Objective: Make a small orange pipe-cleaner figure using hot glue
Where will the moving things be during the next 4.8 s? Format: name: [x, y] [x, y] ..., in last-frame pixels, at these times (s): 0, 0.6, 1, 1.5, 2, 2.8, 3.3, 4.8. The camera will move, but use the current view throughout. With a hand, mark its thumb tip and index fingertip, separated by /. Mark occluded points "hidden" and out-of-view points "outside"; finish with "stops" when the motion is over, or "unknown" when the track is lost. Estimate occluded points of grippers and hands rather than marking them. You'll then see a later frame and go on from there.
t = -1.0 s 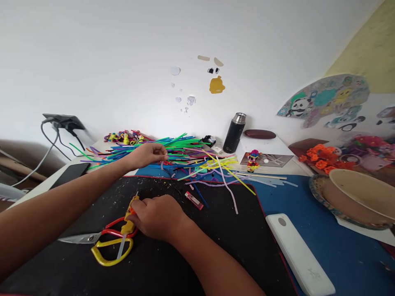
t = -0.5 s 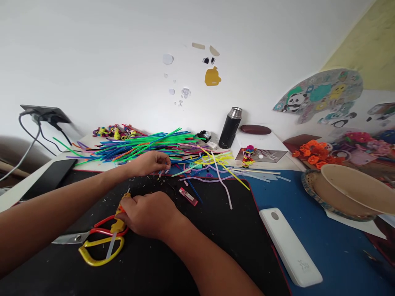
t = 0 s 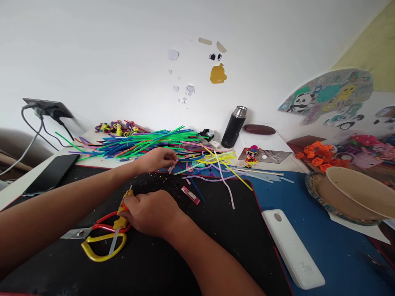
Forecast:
small orange pipe-cleaner figure: hidden [125, 205] [128, 203] [134, 194] [157, 171] [159, 165] [162, 164] [158, 157]
left hand: [178, 163]/[175, 164] [165, 160]/[166, 161] [141, 157]/[142, 158] [153, 161]/[157, 161] [150, 168]/[158, 172] [162, 172]/[159, 183] [164, 168]/[158, 181] [161, 159]/[161, 164]
right hand: [118, 213]/[130, 204] [118, 213]/[129, 202] [121, 212]/[130, 200] [125, 200]/[130, 192] [157, 161]/[159, 165] [160, 159]/[162, 166] [162, 157]/[165, 165] [159, 158]/[162, 161]

